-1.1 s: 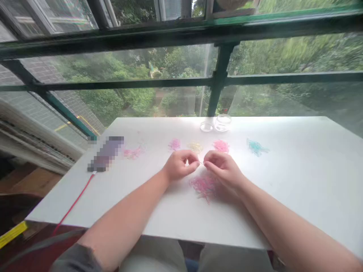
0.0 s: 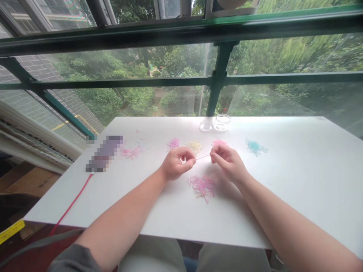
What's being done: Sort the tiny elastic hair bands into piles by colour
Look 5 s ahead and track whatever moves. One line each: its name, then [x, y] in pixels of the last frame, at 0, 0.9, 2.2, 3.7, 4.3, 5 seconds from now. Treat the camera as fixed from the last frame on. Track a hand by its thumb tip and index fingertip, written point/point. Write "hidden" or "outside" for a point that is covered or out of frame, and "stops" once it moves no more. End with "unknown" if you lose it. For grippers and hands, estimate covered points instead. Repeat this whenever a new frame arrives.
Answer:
purple-pink elastic hair band: [203, 157] [200, 161] [200, 163] [170, 140] hidden hidden
left hand: [194, 161]/[193, 164] [197, 162]/[197, 163] [196, 164]/[196, 164] [168, 140]/[170, 140] [168, 149]/[170, 139] [197, 171]/[202, 169]
right hand: [212, 156]/[214, 159] [203, 162]/[204, 165] [203, 164]/[204, 166] [220, 162]/[215, 165] [219, 177]/[214, 177] [217, 171]/[215, 173]

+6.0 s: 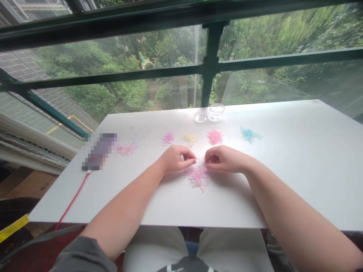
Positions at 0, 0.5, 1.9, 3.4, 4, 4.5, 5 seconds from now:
purple-pink elastic hair band: [200, 161] [198, 160] [197, 152] [196, 155] [197, 155] [198, 154] [197, 158]
left hand: [194, 162]/[196, 162] [196, 162]/[196, 163] [189, 155]/[188, 156] [194, 156]/[192, 156] [194, 155]/[193, 156] [193, 156]/[192, 157] [193, 159]/[193, 159]
right hand: [212, 167]/[210, 167] [201, 161]/[202, 163] [206, 151]/[207, 155] [200, 155]/[201, 155] [202, 154]/[203, 156] [205, 154]/[205, 156] [201, 159]/[202, 160]

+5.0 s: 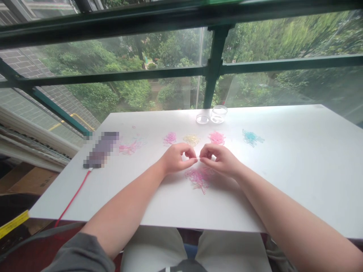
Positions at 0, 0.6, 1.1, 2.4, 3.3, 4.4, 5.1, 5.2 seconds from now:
purple-pink elastic hair band: [199, 159] [199, 152] [193, 151] [185, 137] hidden hidden hidden hidden
left hand: [195, 160]/[194, 160] [191, 154]/[190, 156] [190, 152]/[190, 153] [184, 136]/[186, 137] [198, 145]/[199, 142] [200, 154]/[199, 154] stops
right hand: [203, 160]/[204, 161] [208, 152]/[209, 154] [213, 151]/[211, 152] [211, 164]/[208, 166] [205, 151]/[205, 153] stops

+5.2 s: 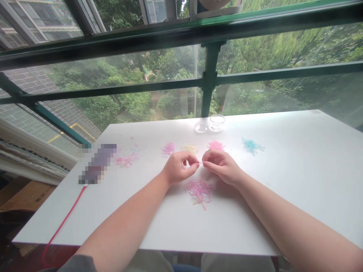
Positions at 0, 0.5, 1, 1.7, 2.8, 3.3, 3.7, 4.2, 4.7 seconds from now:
pink elastic hair band: [201, 163] [202, 160] [201, 163] [201, 163] [203, 161] [201, 160] [221, 145] [222, 145] hidden
left hand: [197, 166]/[198, 166] [195, 164]/[195, 166] [197, 166]/[197, 167] [194, 165]/[195, 166] [194, 166]/[195, 167] [197, 162]/[197, 163] [190, 156]/[192, 156] [191, 157]/[194, 158] [191, 157]/[194, 159]
right hand: [203, 163]/[206, 165] [208, 157]/[212, 160] [203, 165]/[203, 164] [207, 163]/[208, 165] [209, 158]/[209, 161] [206, 160]/[206, 162] [223, 147]/[222, 148] [226, 145]/[223, 146] [237, 139]/[230, 136]

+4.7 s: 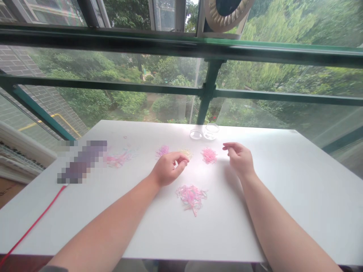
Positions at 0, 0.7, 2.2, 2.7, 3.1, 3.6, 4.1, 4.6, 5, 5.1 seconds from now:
pink elastic hair band: hidden hidden [199, 179] [200, 178] [197, 176] [196, 174] stops
left hand: [185, 162]/[188, 163] [183, 182]/[191, 184] [192, 184]/[193, 184] [196, 185]/[197, 176] [193, 175]/[194, 175] [193, 174]/[193, 172] [192, 174]/[192, 174] [190, 172]/[191, 173] stops
right hand: [229, 147]/[222, 144] [213, 193]/[212, 193] [205, 181]/[205, 182] [204, 180]/[206, 181] [200, 179]/[202, 181] [198, 177]/[200, 178] stops

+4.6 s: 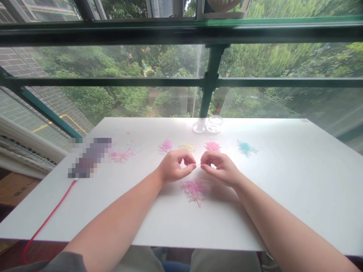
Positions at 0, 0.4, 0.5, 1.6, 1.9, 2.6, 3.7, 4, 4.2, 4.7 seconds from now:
pink elastic hair band: [199, 166] [198, 166] [199, 167] [199, 164] [199, 164] [197, 163] [216, 148] [219, 147] [218, 147] hidden
left hand: [194, 166]/[194, 166] [194, 166]/[194, 167] [194, 165]/[194, 167] [194, 165]/[194, 167] [193, 165]/[194, 166] [192, 163]/[192, 165] [179, 147]/[179, 151] [182, 150]/[182, 155] [185, 152]/[184, 157] [185, 153]/[185, 158]
right hand: [202, 167]/[204, 168] [202, 168]/[204, 169] [201, 168]/[203, 169] [203, 166]/[204, 168] [204, 164]/[205, 167] [201, 165]/[201, 168] [219, 149]/[217, 150] [222, 147]/[220, 149] [221, 147]/[219, 149] [226, 146]/[219, 146]

